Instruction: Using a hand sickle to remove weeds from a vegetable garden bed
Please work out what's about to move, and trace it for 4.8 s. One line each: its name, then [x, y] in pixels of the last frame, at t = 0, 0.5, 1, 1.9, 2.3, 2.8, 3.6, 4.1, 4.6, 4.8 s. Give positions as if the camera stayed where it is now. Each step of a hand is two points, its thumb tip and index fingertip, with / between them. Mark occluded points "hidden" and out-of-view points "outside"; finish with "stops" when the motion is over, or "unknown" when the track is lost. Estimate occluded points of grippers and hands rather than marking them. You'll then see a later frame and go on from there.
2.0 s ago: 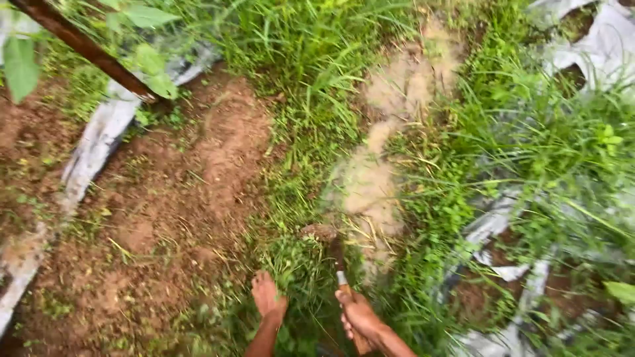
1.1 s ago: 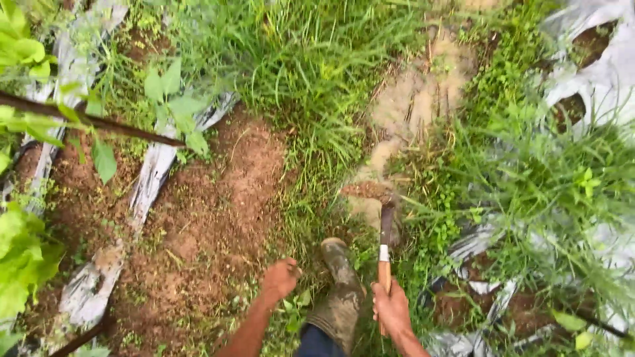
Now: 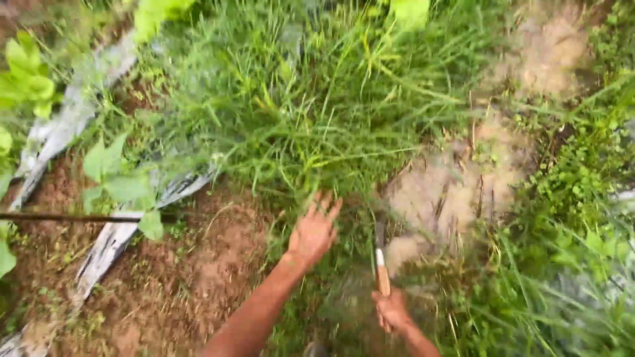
hand sickle with wooden handle: [379, 254] [437, 234] [359, 230] [341, 219] [349, 188] [331, 207] [373, 191] [324, 199] [306, 228] [298, 212]
large bunch of long grass: [308, 164] [297, 177] [292, 179] [279, 220] [286, 225] [289, 226] [290, 205] [264, 221] [253, 238] [248, 240]
left hand: [338, 227]/[341, 196] [270, 218]/[292, 198] [274, 202]/[282, 199] [253, 233]/[256, 233] [267, 238]/[267, 240] [277, 243]/[280, 244] [265, 212]/[268, 203] [225, 241]/[234, 228] [214, 256]/[221, 243] [221, 261]/[224, 251]
right hand: [374, 293]/[378, 303] [399, 253]/[396, 265] [362, 245]/[352, 281] [347, 232]/[336, 261] [353, 199]/[335, 232] [337, 230]/[332, 239] [370, 210]/[352, 225] [327, 223]/[317, 238] [317, 257]/[318, 268] [294, 243]/[300, 248]

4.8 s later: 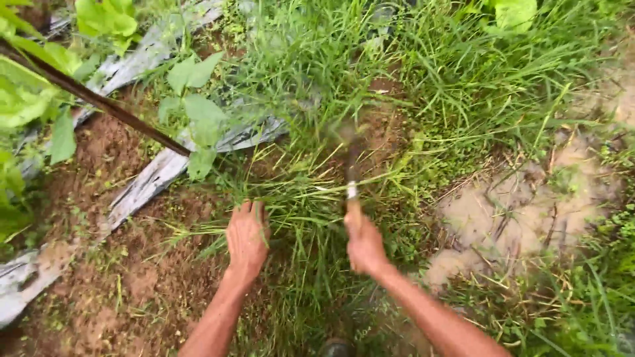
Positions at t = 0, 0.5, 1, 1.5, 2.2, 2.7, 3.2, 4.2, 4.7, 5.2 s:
hand sickle with wooden handle: [352, 186] [387, 173] [399, 173] [375, 236] [472, 216] [486, 184] [506, 174] [436, 132] [505, 115] [445, 95]
large bunch of long grass: [288, 208] [291, 207] [296, 228] [305, 238] [338, 232] [366, 201] [368, 186] [370, 173] [378, 167] [377, 168]
left hand: [257, 221]/[262, 212] [252, 227]/[261, 212] [269, 240]/[271, 234] [284, 252]/[289, 251] [321, 216]/[319, 219] [344, 187]/[342, 186] [360, 176]/[351, 161] [388, 178]/[363, 148] stops
right hand: [343, 217]/[344, 227] [385, 193]/[361, 221] [390, 197]/[390, 189] [380, 264]/[368, 260] [473, 235]/[444, 272] [480, 195]/[452, 193] [505, 178]/[484, 174] [434, 155]/[418, 160] [499, 120]/[464, 135] [446, 100]/[422, 117]

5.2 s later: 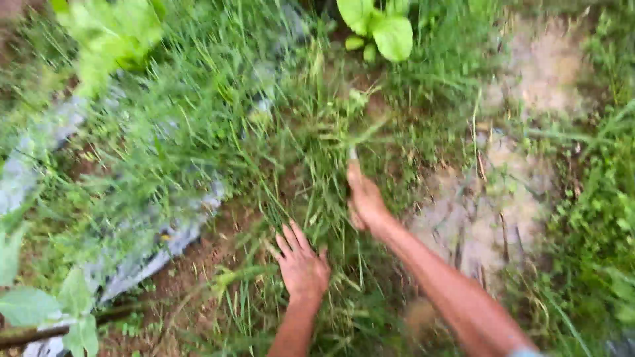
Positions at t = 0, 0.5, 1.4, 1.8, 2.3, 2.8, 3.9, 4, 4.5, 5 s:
hand sickle with wooden handle: [352, 153] [378, 122] [360, 210] [385, 171] [368, 189] [372, 165] [390, 274] [408, 269] [411, 242] [396, 306]
large bunch of long grass: [313, 243] [311, 237] [313, 241] [315, 236] [317, 241] [316, 243] [322, 266] [318, 282] [306, 306] [305, 331]
left hand: [328, 248]/[295, 223] [326, 247]/[294, 222] [324, 246]/[294, 222] [324, 249]/[294, 224] [323, 247]/[295, 223] [322, 248]/[294, 224] [315, 280]/[296, 243] [299, 313]/[291, 275] outside/[291, 340] outside
right hand: [352, 164]/[339, 176] [375, 139]/[365, 161] [370, 231]/[359, 242] [395, 187]/[374, 224] [382, 212]/[374, 234] [377, 178]/[360, 206] [399, 309]/[390, 293] [415, 301]/[407, 325] [419, 263]/[410, 302] [403, 349]/[399, 344]

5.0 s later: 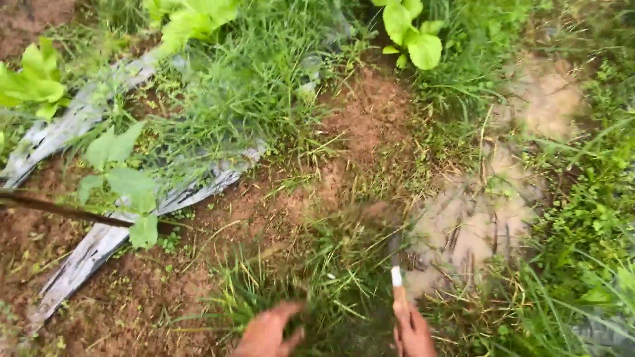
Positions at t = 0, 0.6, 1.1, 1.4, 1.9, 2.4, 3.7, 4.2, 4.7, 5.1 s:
hand sickle with wooden handle: [396, 272] [338, 215] [382, 287] [364, 231] [259, 193] [246, 191] [261, 199] [335, 214] [345, 163] [335, 135]
large bunch of long grass: [313, 283] [300, 301] [322, 295] [321, 301] stops
left hand: [309, 333]/[309, 307] [246, 295]/[219, 270] outside/[306, 324] [247, 254]/[247, 239] [217, 165]/[208, 162] [211, 154]/[217, 169] [203, 157]/[215, 169] [251, 221]/[252, 230] [258, 184]/[253, 181] [271, 197]/[264, 190]
right hand: [397, 306]/[393, 306] [344, 246]/[338, 265] [390, 322]/[392, 334] [371, 271]/[369, 275] [257, 229]/[258, 235] [244, 227]/[248, 232] [260, 236]/[269, 237] [325, 249]/[318, 265] [334, 191]/[328, 201] [332, 160]/[330, 174]

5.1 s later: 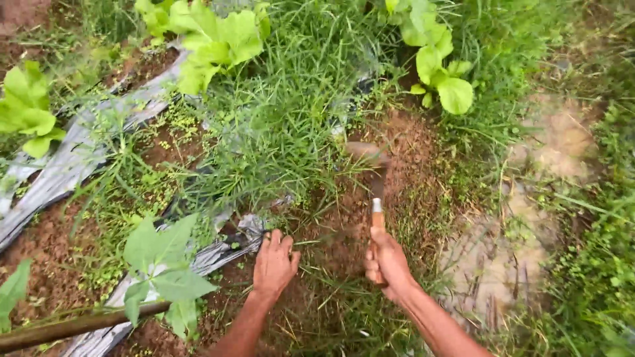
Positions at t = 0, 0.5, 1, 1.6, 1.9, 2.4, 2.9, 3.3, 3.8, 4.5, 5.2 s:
hand sickle with wooden handle: [377, 202] [358, 209] [347, 215] [326, 214] [332, 227] [333, 234] [376, 242] [362, 218] [372, 223] [401, 218] [406, 216]
tuft of grassy weeds: [303, 159] [303, 159] [303, 159] [283, 147] [286, 145] [282, 136] [294, 141] [291, 135] [292, 125] [332, 270] [332, 270]
left hand: [298, 251]/[289, 242] [296, 249]/[290, 239] [323, 190]/[358, 169] [285, 188]/[285, 191] [295, 170]/[287, 183] [280, 160]/[271, 168] [307, 167]/[304, 178] [297, 166]/[295, 170] [279, 147]/[290, 159] [334, 193]/[340, 180] [305, 120]/[332, 92]
right hand: [375, 230]/[373, 246] [361, 238]/[357, 256] [351, 242]/[348, 255] [325, 241]/[324, 261] [328, 259]/[323, 268] [331, 267]/[333, 290] [362, 269]/[360, 286] [349, 261]/[350, 267] [377, 263]/[392, 249] [396, 261]/[392, 256] [381, 246]/[387, 234]

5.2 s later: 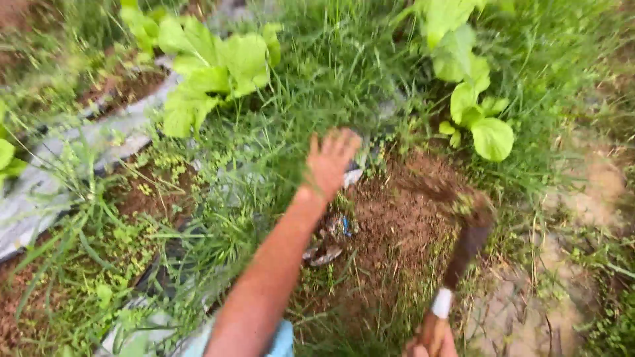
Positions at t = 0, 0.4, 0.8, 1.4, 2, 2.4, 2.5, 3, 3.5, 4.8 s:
hand sickle with wooden handle: [444, 296] [396, 217] [373, 214] [368, 220] [384, 248] [384, 236] [379, 225] [377, 244] [445, 273] [361, 266]
clump of grassy weeds with roots: [298, 164] [287, 159] [288, 162] [291, 168] [277, 183] [279, 190] [281, 185] [260, 177] [391, 331] [419, 325]
left hand: [323, 167]/[357, 136] [314, 166]/[312, 169] [318, 172]/[314, 175] [318, 179]/[315, 183] [295, 205]/[298, 213] [323, 198]/[292, 172] [305, 202]/[291, 196] [289, 194]/[267, 191] [377, 300]/[363, 263] [276, 228]/[276, 224]
right hand: [414, 334]/[419, 316] [379, 252]/[375, 255] [375, 250]/[372, 252] [367, 254]/[364, 268] [375, 283]/[371, 293] [374, 273]/[369, 276] [361, 261]/[358, 267] [364, 283]/[359, 289] [428, 318]/[428, 337] [358, 311]/[354, 320]

